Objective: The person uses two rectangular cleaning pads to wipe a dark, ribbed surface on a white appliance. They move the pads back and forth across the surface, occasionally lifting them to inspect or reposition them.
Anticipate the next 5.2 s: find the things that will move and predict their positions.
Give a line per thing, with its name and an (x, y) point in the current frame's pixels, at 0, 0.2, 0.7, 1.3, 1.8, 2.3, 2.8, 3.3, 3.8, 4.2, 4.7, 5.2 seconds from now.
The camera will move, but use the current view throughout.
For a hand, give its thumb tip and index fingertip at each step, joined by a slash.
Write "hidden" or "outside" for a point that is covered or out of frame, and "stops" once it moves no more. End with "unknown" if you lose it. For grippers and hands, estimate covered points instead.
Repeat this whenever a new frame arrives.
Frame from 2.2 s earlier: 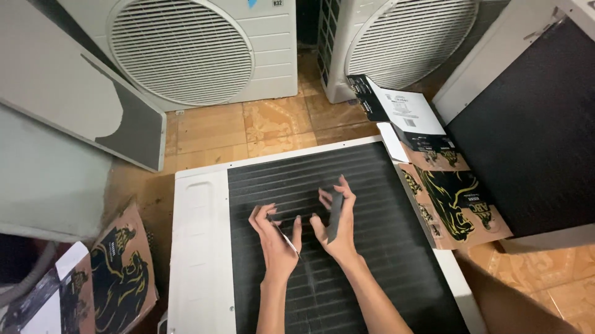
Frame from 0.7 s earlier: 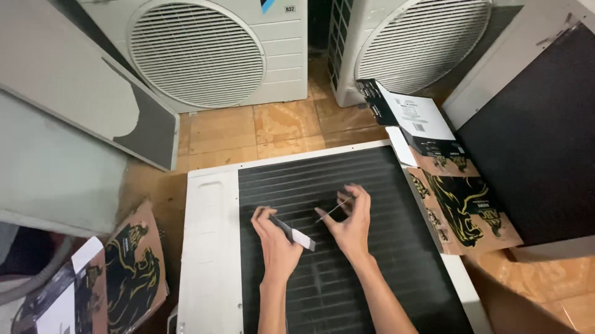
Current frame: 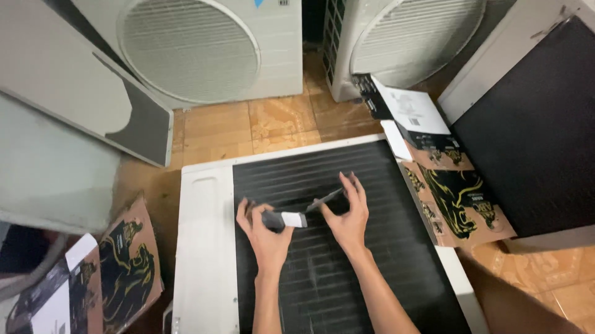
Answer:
gray pad with white label: (284, 220) (284, 218) (275, 216) (275, 214) (272, 213) (270, 216) (270, 218) (272, 217) (273, 218) (265, 211) (260, 220) (262, 220)
plain gray pad: (325, 199) (327, 197) (325, 195) (320, 197) (313, 201) (316, 205) (316, 206) (316, 208) (321, 208) (343, 191) (349, 191) (349, 194)
left hand: (290, 216)/(272, 211) (287, 220)/(273, 213) (275, 220)/(260, 206) (277, 218)/(263, 205) (275, 219)/(259, 207) (274, 219)/(256, 207) (275, 222)/(256, 208) (276, 225)/(256, 209) (273, 221)/(254, 204) (277, 205)/(278, 205) (261, 208)/(283, 207) (272, 208)/(278, 208)
right hand: (318, 202)/(341, 173) (321, 204)/(348, 171) (325, 207)/(351, 171) (320, 212)/(344, 175) (306, 211)/(324, 188) (308, 219)/(313, 194) (310, 221)/(312, 195) (309, 221)/(316, 197) (315, 224)/(318, 194) (339, 191)/(328, 183) (358, 185)/(330, 185) (345, 193)/(336, 183)

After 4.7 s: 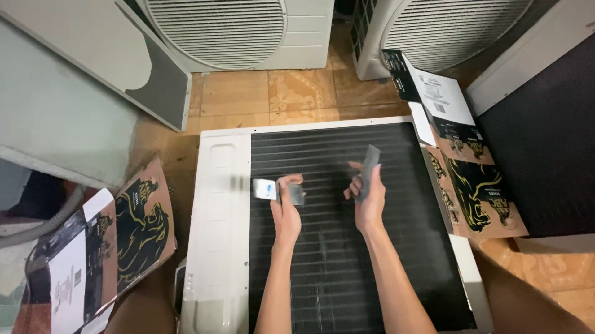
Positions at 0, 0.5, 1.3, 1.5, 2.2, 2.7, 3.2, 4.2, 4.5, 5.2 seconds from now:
gray pad with white label: (277, 191) (279, 191) (275, 187) (278, 187) (280, 184) (283, 181) (284, 183) (284, 183) (285, 187) (287, 188)
plain gray pad: (368, 172) (368, 174) (343, 180) (342, 181) (341, 182) (342, 181) (333, 184) (327, 183) (327, 185) (328, 190)
left hand: (280, 179)/(301, 181) (290, 181)/(295, 181) (287, 186)/(286, 179) (291, 189)/(289, 179) (289, 188)/(286, 177) (292, 187)/(292, 175) (293, 181)/(294, 182) (294, 183)/(290, 187) (296, 185)/(293, 200) (297, 188)/(295, 186)
right hand: (379, 166)/(350, 164) (365, 174)/(355, 163) (338, 181)/(339, 179) (337, 181)/(338, 178) (337, 180)/(338, 178) (336, 178)/(337, 183) (329, 187)/(330, 189) (319, 187)/(325, 203) (316, 185)/(322, 204) (315, 188)/(323, 209)

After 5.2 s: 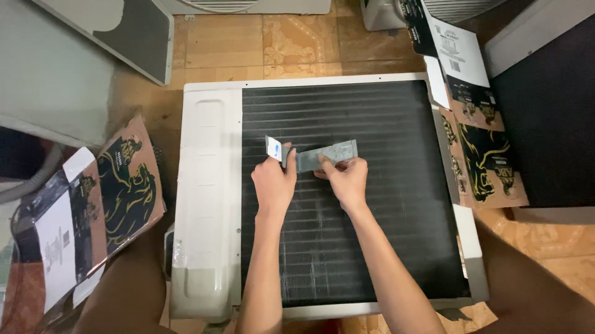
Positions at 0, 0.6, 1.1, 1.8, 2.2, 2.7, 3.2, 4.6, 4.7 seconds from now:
plain gray pad: (327, 156) (329, 156) (330, 156) (326, 156) (326, 159) (327, 160) (329, 165) (392, 141) (394, 144)
left hand: (292, 152)/(290, 149) (292, 153)/(289, 148) (293, 152)/(289, 155) (290, 153)/(288, 148) (288, 153)/(286, 149) (289, 151)/(287, 149) (289, 153)/(287, 150) (301, 143)/(289, 135) (299, 144)/(290, 135)
right hand: (312, 153)/(321, 177) (315, 151)/(322, 177) (316, 152)/(326, 179) (312, 153)/(323, 177) (310, 154)/(322, 179) (318, 161)/(329, 183) (315, 163)/(327, 187) (381, 133)/(388, 130) (377, 136)/(389, 134)

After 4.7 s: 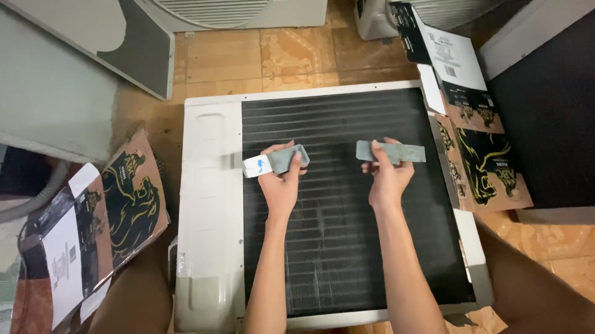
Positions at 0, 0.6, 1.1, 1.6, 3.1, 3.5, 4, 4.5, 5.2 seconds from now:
gray pad with white label: (275, 161) (306, 163) (309, 163) (310, 161) (317, 159) (315, 160) (302, 158) (302, 164) (299, 159)
plain gray pad: (390, 151) (374, 153) (374, 151) (372, 152) (368, 153) (368, 152) (375, 149) (361, 149) (352, 148)
left hand: (297, 155)/(288, 147) (319, 161)/(319, 151) (321, 161)/(318, 150) (322, 160)/(320, 149) (329, 161)/(326, 144) (327, 161)/(326, 145) (315, 155)/(311, 142) (300, 164)/(293, 132) (304, 177)/(288, 136)
right hand: (373, 143)/(385, 141) (368, 144)/(364, 154) (357, 148)/(366, 164) (354, 148)/(371, 170) (356, 153)/(370, 172) (359, 153)/(375, 170) (361, 153)/(367, 159) (361, 153)/(357, 138) (354, 169)/(358, 131)

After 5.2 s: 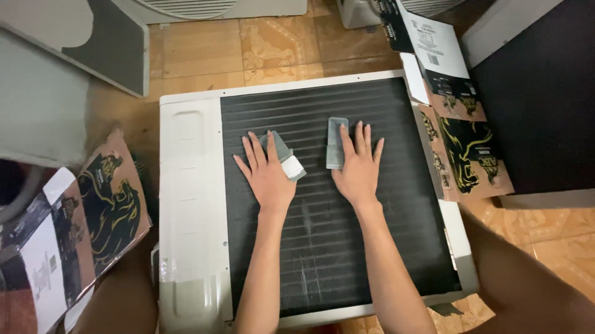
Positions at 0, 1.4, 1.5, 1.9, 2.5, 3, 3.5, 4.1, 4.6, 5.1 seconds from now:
gray pad with white label: (283, 156) (278, 154) (271, 161) (265, 167) (242, 170) (257, 166) (261, 165) (262, 165) (264, 161) (279, 162)
plain gray pad: (337, 143) (359, 150) (376, 142) (364, 156) (365, 147) stops
left hand: (288, 174)/(270, 133) (280, 164)/(268, 131) (271, 163)/(254, 128) (266, 156)/(261, 135) (223, 154)/(255, 156) (245, 149)/(277, 157) (251, 145)/(280, 157) (257, 146)/(282, 158) (268, 146)/(285, 156) (306, 159)/(285, 148)
right hand: (340, 165)/(342, 126) (358, 143)/(365, 117) (373, 141)/(395, 112) (346, 139)/(354, 140) (346, 135)/(338, 136) (344, 142)/(337, 139) (341, 141)/(332, 147) stops

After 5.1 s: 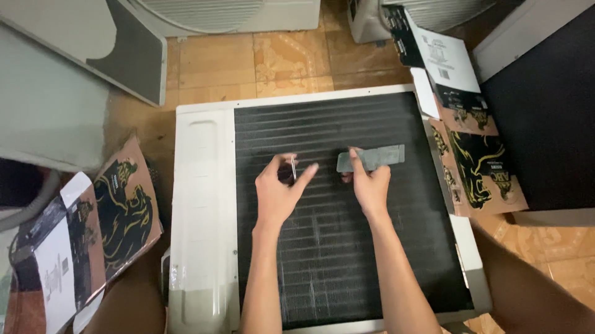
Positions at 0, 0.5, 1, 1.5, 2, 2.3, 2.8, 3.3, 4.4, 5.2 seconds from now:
gray pad with white label: (290, 171) (289, 168) (290, 167) (281, 164) (274, 163) (267, 160) (280, 166) (286, 167) stops
plain gray pad: (371, 159) (382, 158) (360, 158) (344, 165) (358, 159) (375, 152) (356, 156) (345, 161) (342, 162) (340, 163)
left hand: (317, 169)/(296, 158) (309, 183)/(295, 148) (297, 163)/(298, 154) (285, 156)/(289, 151) (277, 156)/(280, 151) (283, 158)/(265, 152) (292, 167)/(282, 150) (296, 171)/(290, 149) stops
right hand: (352, 152)/(344, 157) (364, 150)/(356, 165) (345, 157)/(332, 177) (327, 168)/(328, 171) (338, 159)/(339, 164) (368, 149)/(360, 151) (351, 154)/(352, 176) (341, 157)/(342, 179) (340, 160)/(339, 177) (337, 161)/(340, 179)

